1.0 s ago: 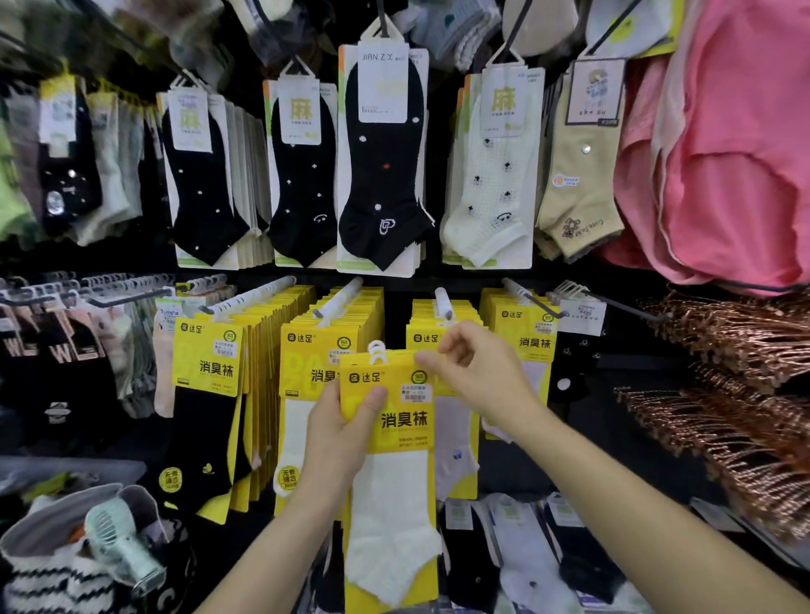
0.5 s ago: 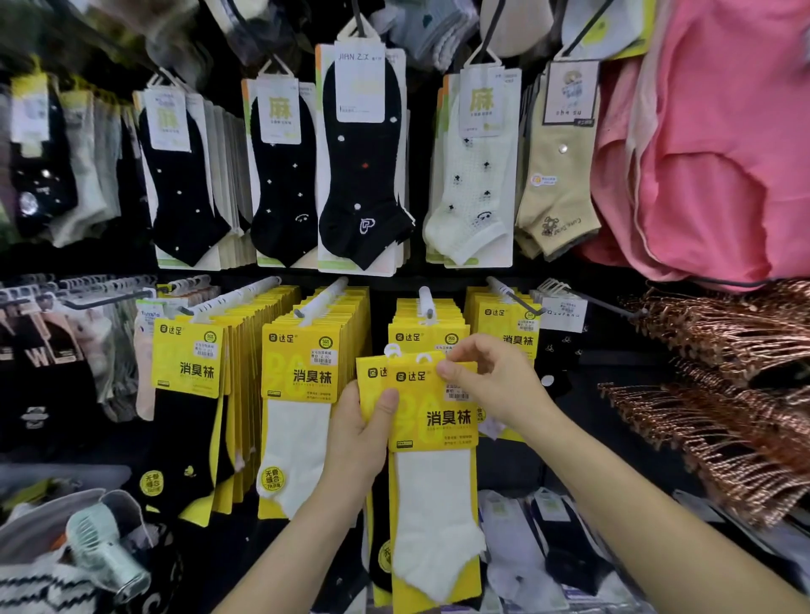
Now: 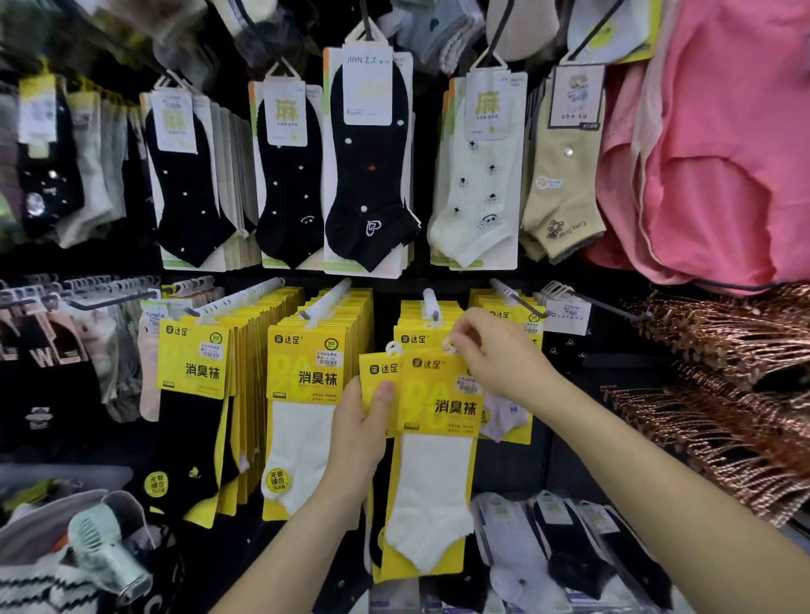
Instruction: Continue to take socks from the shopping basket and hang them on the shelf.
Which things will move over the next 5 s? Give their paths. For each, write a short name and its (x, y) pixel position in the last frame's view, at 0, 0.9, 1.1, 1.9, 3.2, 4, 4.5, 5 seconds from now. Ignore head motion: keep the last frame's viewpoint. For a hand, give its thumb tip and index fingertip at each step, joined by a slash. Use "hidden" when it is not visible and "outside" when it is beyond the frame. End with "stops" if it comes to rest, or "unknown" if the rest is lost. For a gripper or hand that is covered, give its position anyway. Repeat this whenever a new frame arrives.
white socks on yellow card: (433, 463) (431, 415) (432, 415) hidden hidden hidden hidden hidden
black socks on yellow card: (380, 479) (357, 482) (350, 489) (415, 482) hidden hidden hidden hidden
gray socks on yellow card: hidden hidden hidden hidden (420, 479) (433, 421) (431, 417) (430, 409)
left hand: (387, 378)/(393, 378) (342, 386)/(347, 382) (343, 389)/(346, 390) (394, 384)/(401, 387) (418, 383)/(424, 393) (409, 359)/(391, 346) (418, 338)/(410, 314) (413, 352)/(423, 342)
right hand: (451, 333)/(450, 341) (439, 305)/(435, 315) (424, 314)/(437, 318) (446, 339)/(447, 351) (439, 349)/(439, 358) (445, 324)/(460, 312) (448, 337)/(455, 326) (441, 354)/(447, 341)

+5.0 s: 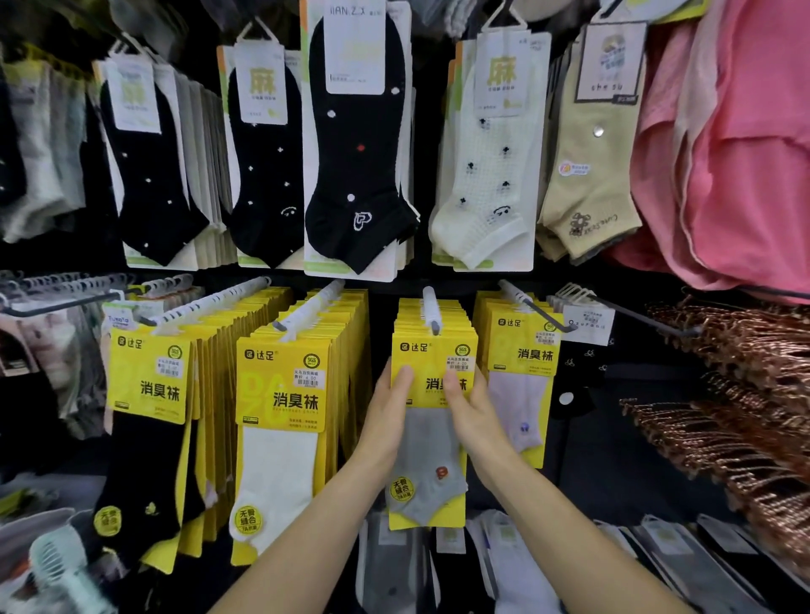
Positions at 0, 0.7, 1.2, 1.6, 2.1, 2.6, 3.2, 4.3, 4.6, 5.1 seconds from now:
left hand: (410, 366)/(422, 354) (396, 305)/(411, 313) (375, 307)/(405, 313) (240, 365)/(240, 336) (275, 360)/(281, 341) (275, 380)/(286, 363) (141, 405)/(147, 384) (121, 308)/(141, 316) (124, 316)/(139, 326) (105, 373)/(120, 335)
right hand: (443, 369)/(450, 352) (475, 306)/(444, 319) (491, 332)/(464, 338) (359, 407)/(377, 372) (290, 380)/(318, 336) (297, 397)/(329, 363) (215, 449)/(272, 386) (227, 320)/(218, 337) (229, 324)/(204, 340) (220, 393)/(214, 367)

